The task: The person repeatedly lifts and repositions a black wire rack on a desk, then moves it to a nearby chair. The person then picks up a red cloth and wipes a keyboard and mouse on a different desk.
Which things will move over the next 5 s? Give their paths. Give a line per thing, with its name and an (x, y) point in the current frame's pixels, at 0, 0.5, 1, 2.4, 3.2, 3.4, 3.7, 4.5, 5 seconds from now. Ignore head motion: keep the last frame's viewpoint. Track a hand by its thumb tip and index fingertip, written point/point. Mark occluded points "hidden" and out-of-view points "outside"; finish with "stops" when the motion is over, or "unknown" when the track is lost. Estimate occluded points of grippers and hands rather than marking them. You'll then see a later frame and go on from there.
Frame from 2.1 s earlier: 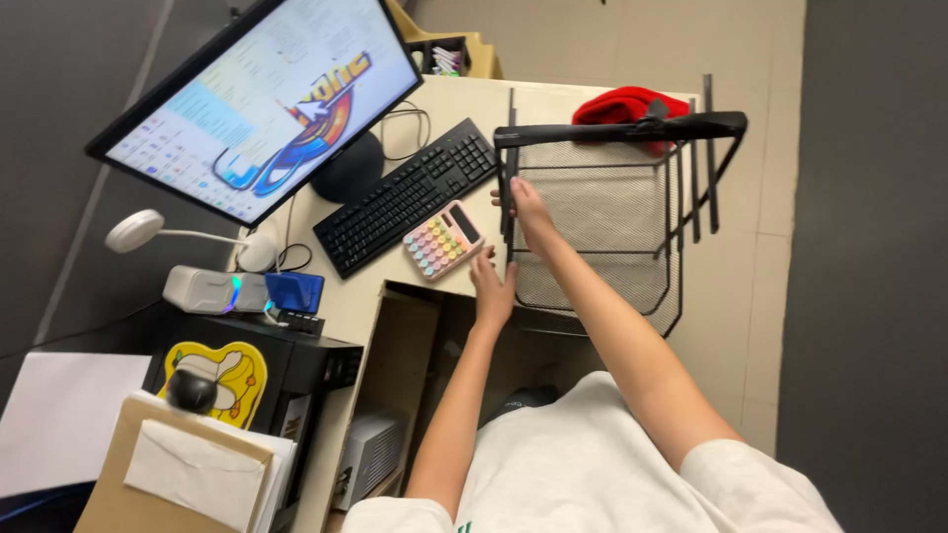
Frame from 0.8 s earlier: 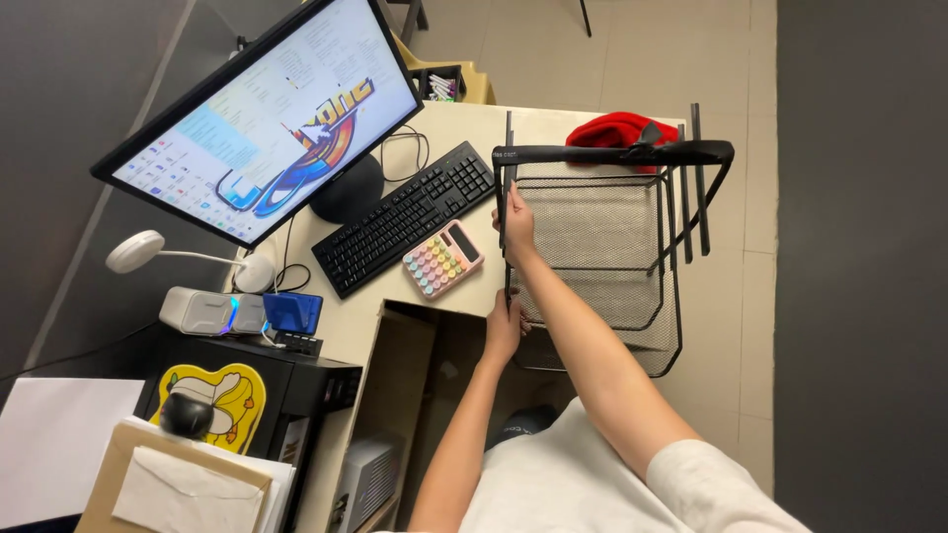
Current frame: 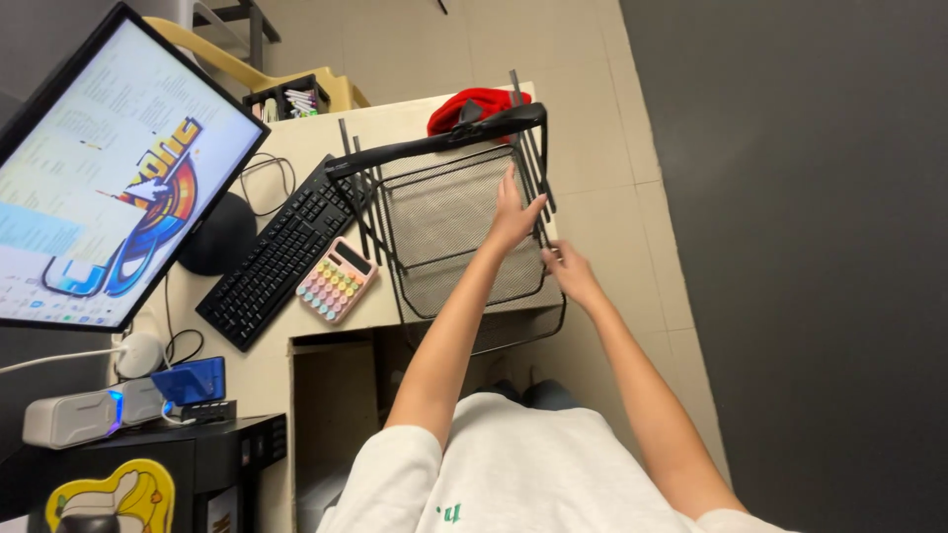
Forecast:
black metal tray rack frame: (447, 200) (443, 199) (444, 194) (449, 184) (454, 180) (452, 180) (452, 187) (437, 195) (440, 193)
left hand: (544, 198)/(512, 163) (541, 169)/(523, 142) (541, 168)/(520, 146) (379, 292)/(382, 285) (392, 279)/(385, 265) (389, 281)/(379, 264) (390, 286)/(381, 274) (551, 184)/(513, 145) (538, 163)/(511, 132)
right hand: (547, 250)/(552, 243) (536, 236)/(540, 243) (539, 243)/(542, 252) (400, 218)/(390, 216) (355, 185)/(356, 167) (353, 183)/(353, 165) (361, 195)/(361, 177) (528, 250)/(535, 239) (533, 252)/(538, 259)

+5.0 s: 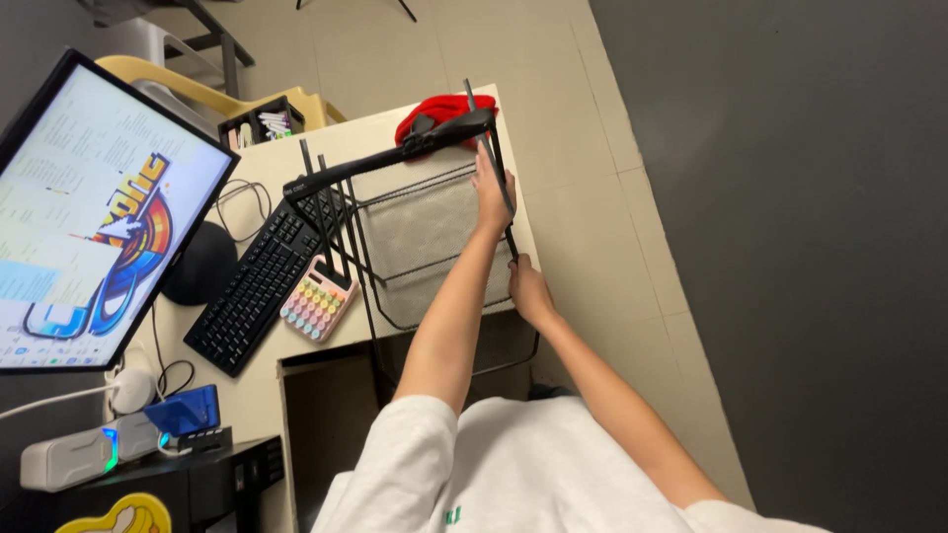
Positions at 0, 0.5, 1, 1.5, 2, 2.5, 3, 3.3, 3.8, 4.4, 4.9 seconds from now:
black mesh tray: (441, 272) (441, 275) (439, 278) (434, 282) (426, 281) (429, 286) (417, 293) (417, 293) (433, 285) (436, 286) (436, 296)
left hand: (508, 171)/(478, 142) (505, 174)/(477, 141) (472, 235)/(460, 207) (353, 308)/(335, 296) (357, 290)/(363, 294) (358, 302)/(364, 304) (353, 308)/(337, 294) (450, 250)/(437, 228) (511, 187)/(472, 155) (496, 177)/(472, 149) (497, 175)/(471, 149)
right hand: (511, 262)/(517, 268) (511, 264)/(516, 268) (512, 269)/(517, 253) (336, 233)/(339, 225) (321, 214)/(324, 195) (313, 211)/(311, 193) (363, 242)/(356, 232) (496, 264)/(487, 253) (496, 253)/(503, 245) (499, 255)/(501, 259) (500, 261)/(503, 267)

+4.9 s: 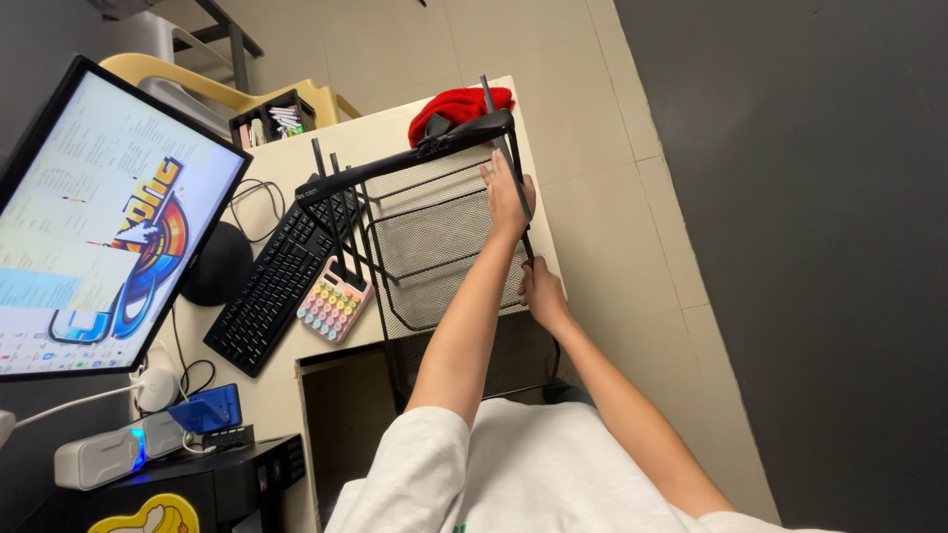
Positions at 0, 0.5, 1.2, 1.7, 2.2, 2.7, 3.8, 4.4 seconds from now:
black metal tray rack frame: (424, 210) (426, 211) (422, 200) (428, 189) (427, 200) (410, 212) (414, 196) (418, 198)
black mesh tray: (459, 299) (458, 302) (447, 299) (446, 294) (444, 306) (441, 316) (464, 302) (464, 304)
left hand: (522, 174)/(495, 147) (532, 182)/(490, 155) (366, 317)/(344, 305) (373, 304)/(358, 281) (369, 320)/(351, 299) (463, 265)/(458, 245) (510, 163)/(475, 127) (498, 197)/(462, 168)
right hand: (525, 264)/(528, 270) (526, 273)/(536, 262) (335, 233)/(341, 219) (328, 205)/(329, 186) (328, 213)/(330, 192) (515, 284)/(516, 264) (529, 268)/(532, 251) (531, 266)/(537, 248)

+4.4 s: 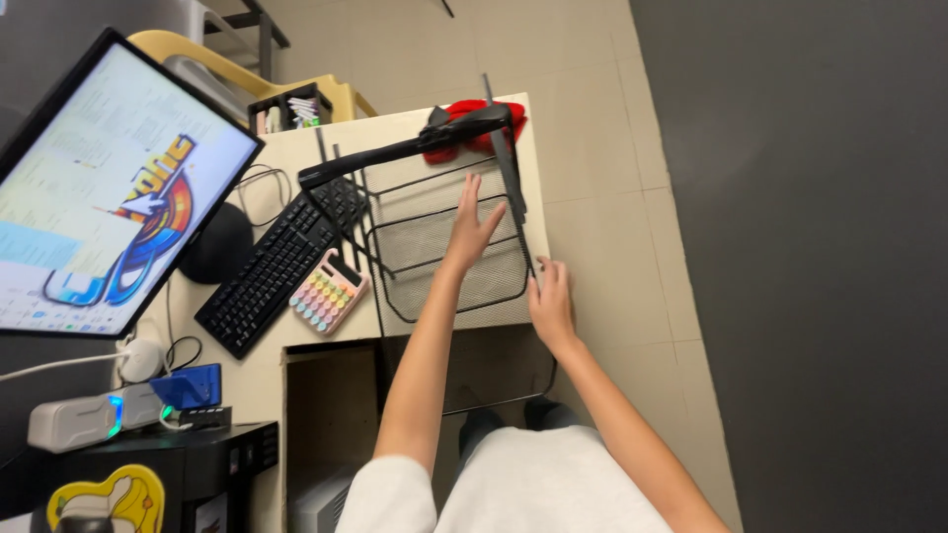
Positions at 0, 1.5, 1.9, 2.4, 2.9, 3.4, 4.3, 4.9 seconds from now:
black metal tray rack frame: (427, 200) (409, 179) (404, 184) (396, 196) (405, 190) (396, 189) (412, 204) (412, 204)
black mesh tray: (459, 308) (447, 301) (442, 304) (434, 312) (447, 301) (439, 312) (441, 358) outside
left hand: (504, 208)/(472, 176) (368, 308)/(356, 290) (367, 309)/(358, 293) (419, 263)/(399, 241) (507, 168)/(477, 140) (494, 167)/(471, 139) (392, 335)/(371, 312) outside
right hand: (529, 278)/(536, 261) (318, 191)/(317, 174) (326, 198)/(328, 182) (510, 258)/(518, 244) (501, 258)/(500, 251) (499, 279)/(502, 281) (511, 314)/(507, 312) (307, 448)/(300, 443)

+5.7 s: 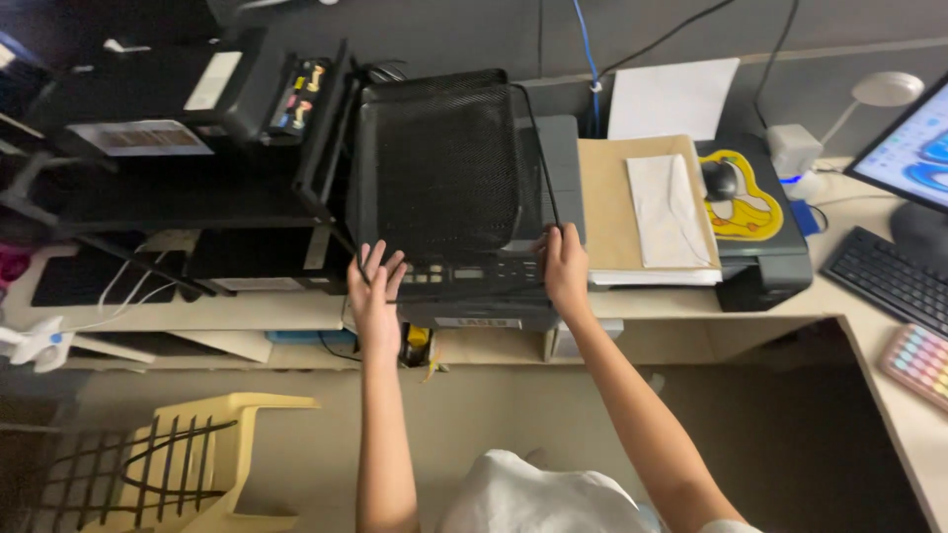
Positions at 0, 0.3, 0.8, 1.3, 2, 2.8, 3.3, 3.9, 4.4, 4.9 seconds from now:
black mesh tray: (459, 195) (427, 163) (432, 160) (468, 164) hidden hidden hidden hidden hidden hidden
left hand: (380, 266)/(363, 244) (366, 232)/(336, 213) (373, 224)/(336, 198) (584, 253)/(595, 231) outside outside outside outside outside outside
right hand: (553, 228)/(546, 238) (514, 191)/(528, 181) (504, 213)/(527, 177) (613, 273)/(621, 241) outside outside outside outside outside outside

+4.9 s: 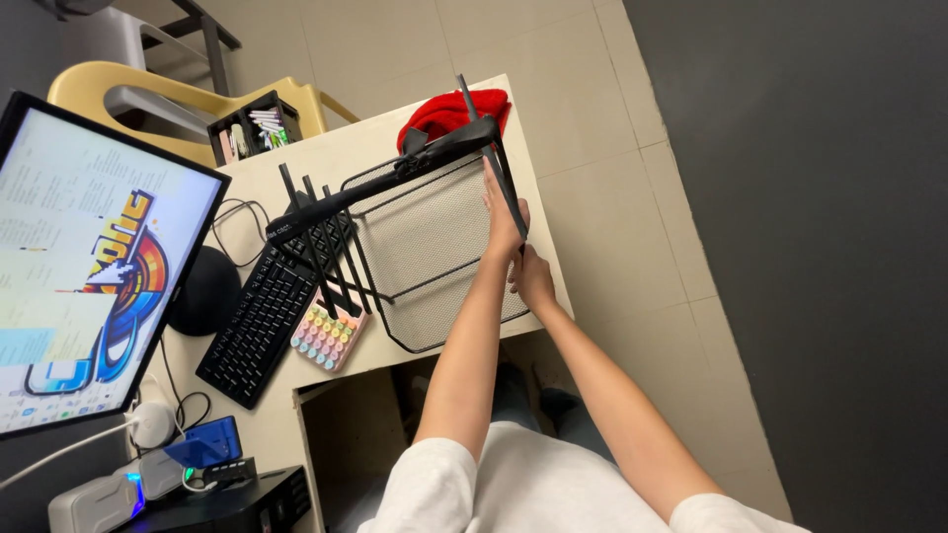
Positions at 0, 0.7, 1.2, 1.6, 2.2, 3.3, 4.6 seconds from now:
black metal tray rack frame: (409, 230) (408, 228) (410, 227) (407, 227) (408, 222) (417, 210) (414, 223)
left hand: (517, 201)/(482, 156) (514, 200)/(483, 150) (514, 196)/(479, 148) (525, 203)/(472, 160) (357, 337)/(349, 325) (352, 265)/(358, 255) (488, 277)/(467, 246)
right hand: (513, 247)/(516, 260) (513, 251)/(517, 263) (513, 251)/(516, 266) (516, 263)/(523, 255) (369, 350)/(368, 308) (396, 348)/(376, 314) (513, 263)/(523, 250)

